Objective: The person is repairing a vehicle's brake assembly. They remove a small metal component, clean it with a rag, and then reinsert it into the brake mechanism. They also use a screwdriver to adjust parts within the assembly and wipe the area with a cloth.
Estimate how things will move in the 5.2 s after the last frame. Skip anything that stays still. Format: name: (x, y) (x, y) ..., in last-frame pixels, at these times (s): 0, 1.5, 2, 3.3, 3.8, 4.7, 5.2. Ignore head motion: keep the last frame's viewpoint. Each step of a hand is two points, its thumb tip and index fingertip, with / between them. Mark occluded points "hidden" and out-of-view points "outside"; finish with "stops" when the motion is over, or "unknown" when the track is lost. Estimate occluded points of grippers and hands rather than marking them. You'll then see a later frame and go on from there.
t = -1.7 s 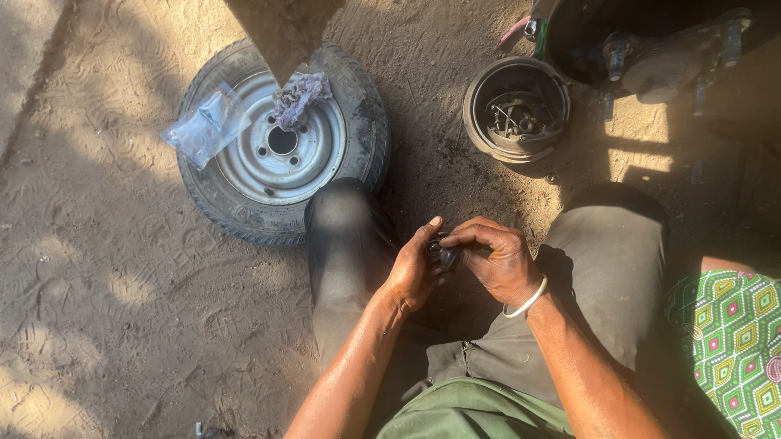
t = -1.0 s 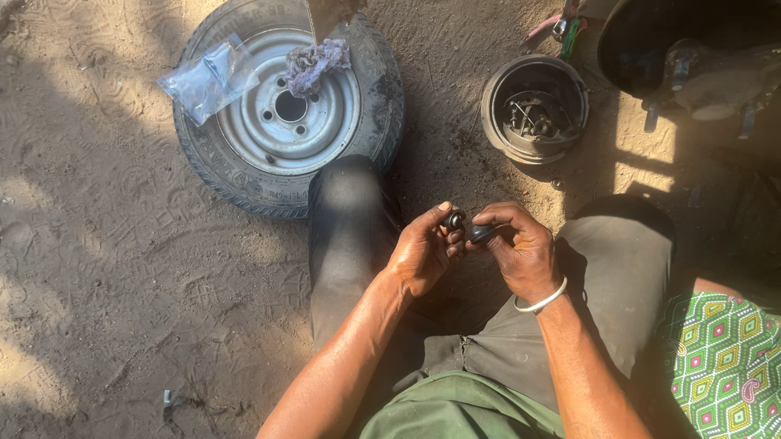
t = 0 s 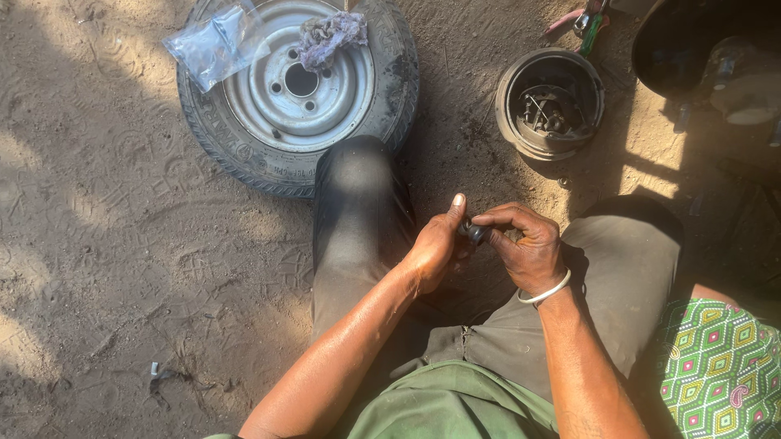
small metal brake piston: (465, 228) hidden (468, 230) (365, 217) (359, 213) stops
black rubber dust boot: (477, 234) (467, 241) (480, 236) (382, 217) (375, 217) (368, 220) (374, 216)
left hand: (458, 195)/(472, 236) (459, 216)/(466, 237) (462, 203)/(461, 242) (373, 230)/(362, 200) (367, 227)/(346, 209) (358, 234)/(342, 202) (354, 227)/(348, 199)
right hand: (480, 232)/(478, 221) (463, 235)/(472, 228) (476, 236)/(482, 229) (384, 216)/(377, 208) (376, 216)/(371, 206) (373, 222)/(369, 210) (374, 216)/(370, 203)

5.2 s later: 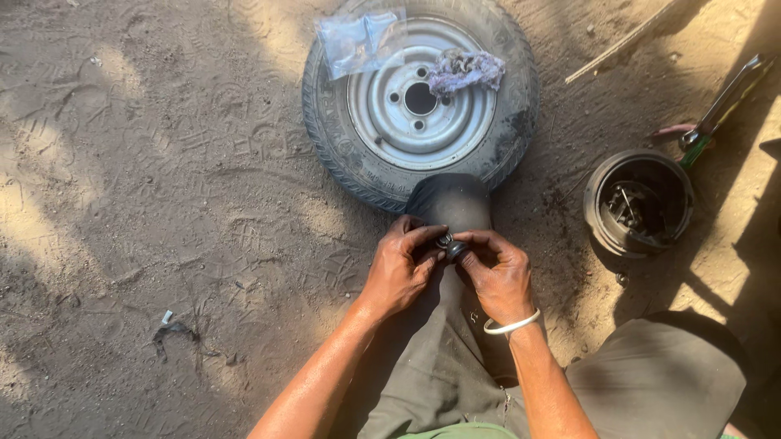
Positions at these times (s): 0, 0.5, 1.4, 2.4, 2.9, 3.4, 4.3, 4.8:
black rubber dust boot: (456, 250) (448, 244) (448, 246) (446, 236) (446, 235) (447, 238) (445, 248) (445, 246)
left hand: (440, 255)/(442, 226) (447, 254)/(441, 229) (446, 252)/(440, 225) (439, 240)/(440, 231) (440, 241)/(434, 237) stops

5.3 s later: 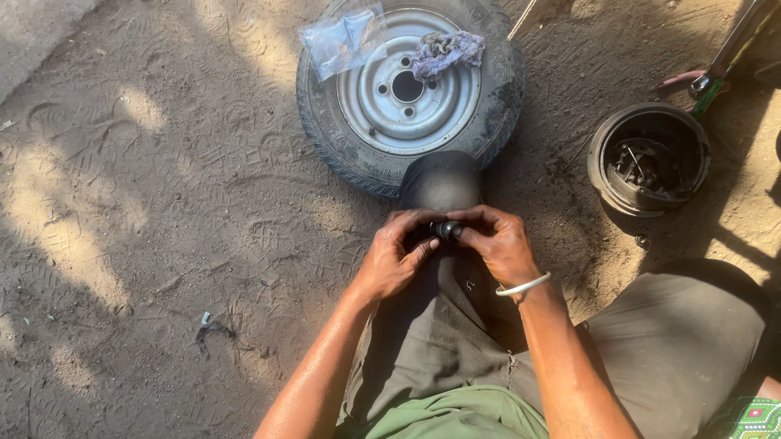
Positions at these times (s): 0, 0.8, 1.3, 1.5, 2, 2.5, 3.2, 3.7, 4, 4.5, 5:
small metal brake piston: (438, 229) (530, 317) (537, 325) (538, 320) (530, 330) (535, 319) (509, 326) (519, 324) (516, 318) (522, 310) (502, 314)
black rubber dust boot: (451, 230) (555, 326) (552, 341) (551, 335) (543, 342) (555, 340) (506, 323) (532, 345) (526, 336) (528, 329) (507, 327)
left hand: (444, 246)/(442, 216) (532, 331)/(543, 300) (542, 316)/(539, 316) (538, 312)/(537, 313) (537, 307)/(527, 319) (538, 328)/(546, 312) (486, 291)/(520, 309) (511, 323)/(523, 315) (508, 314)/(519, 307) (502, 286)/(525, 305) (491, 287)/(501, 314)
right hand: (457, 232)/(453, 218) (551, 321)/(556, 308) (554, 342)/(560, 326) (557, 338)/(561, 325) (542, 346)/(553, 326) (554, 354)/(560, 324) (531, 372)/(567, 326) (541, 354)/(535, 330) (532, 343)/(532, 325) (536, 334)/(534, 311) (520, 327)/(519, 310)

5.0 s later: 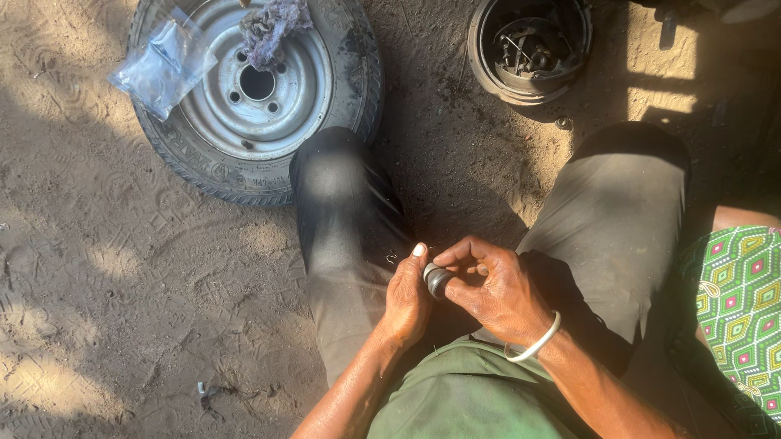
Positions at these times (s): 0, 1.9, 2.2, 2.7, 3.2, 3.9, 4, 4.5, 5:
small metal brake piston: (431, 273) hidden (451, 229) outside outside outside outside outside outside
black rubber dust boot: (441, 283) hidden (474, 227) outside outside outside outside outside outside
left hand: (417, 248)/(438, 268) (433, 212)/(433, 202) (453, 249)/(447, 227) (707, 15)/outside outside outside outside outside outside

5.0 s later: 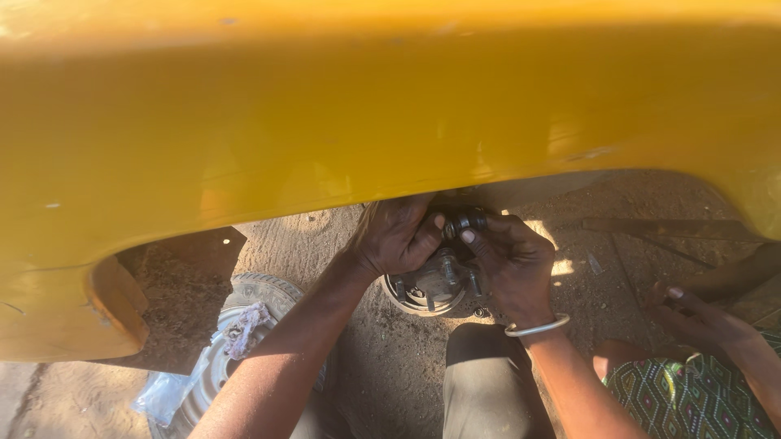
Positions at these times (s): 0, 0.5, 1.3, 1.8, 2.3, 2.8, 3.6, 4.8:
small metal brake piston: (454, 227) (468, 222) (459, 219) (457, 220) (467, 214) (464, 213) (466, 219) (464, 210)
black rubber dust boot: (476, 221) (484, 218) (475, 211) (474, 212) (484, 210) (483, 210) (485, 212) (481, 204)
left hand: (440, 217)/(446, 170) (469, 240)/(479, 207) (475, 241)/(475, 170) (469, 242)/(472, 196) (479, 235)/(477, 200) (483, 238)/(482, 198) (475, 232)/(478, 198) (487, 229)/(489, 195)
right hand: (467, 237)/(470, 221) (484, 227)/(480, 217) (476, 213)/(465, 213) (471, 214)/(467, 223) (482, 204)/(475, 215) (484, 204)/(471, 213) (485, 209)/(475, 220) (481, 199)/(472, 209)

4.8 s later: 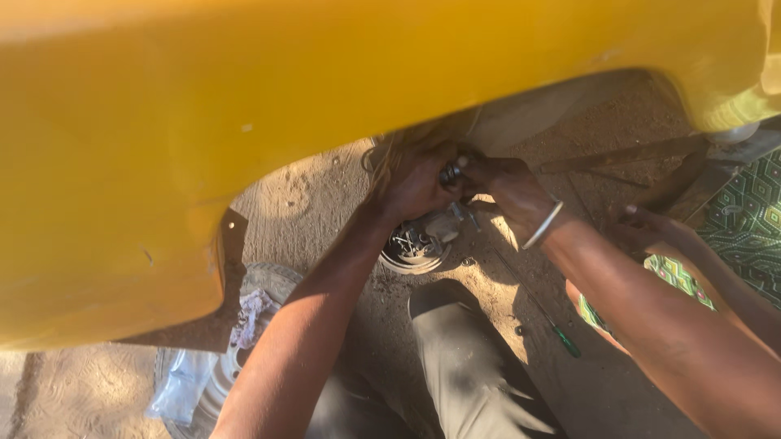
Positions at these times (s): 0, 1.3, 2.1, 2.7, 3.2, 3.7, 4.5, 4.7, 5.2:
black rubber dust boot: (464, 166) (466, 188) hidden hidden hidden hidden hidden hidden hidden
left hand: (474, 187)/(473, 154) (442, 186)/(446, 163) (458, 169)/(419, 137) (444, 179)/(425, 157) (441, 187)/(429, 156) (446, 189)/(436, 149) (457, 172)/(443, 148) (455, 170)/(443, 147) (450, 166)/(439, 146)
right hand: (464, 160)/(455, 172) (467, 214)/(461, 185) (450, 237)/(444, 197) (456, 232)/(448, 187) (456, 203)/(444, 184) (461, 174)/(447, 169) (472, 185)/(458, 182) (468, 189)/(456, 171) (462, 178)/(450, 157)

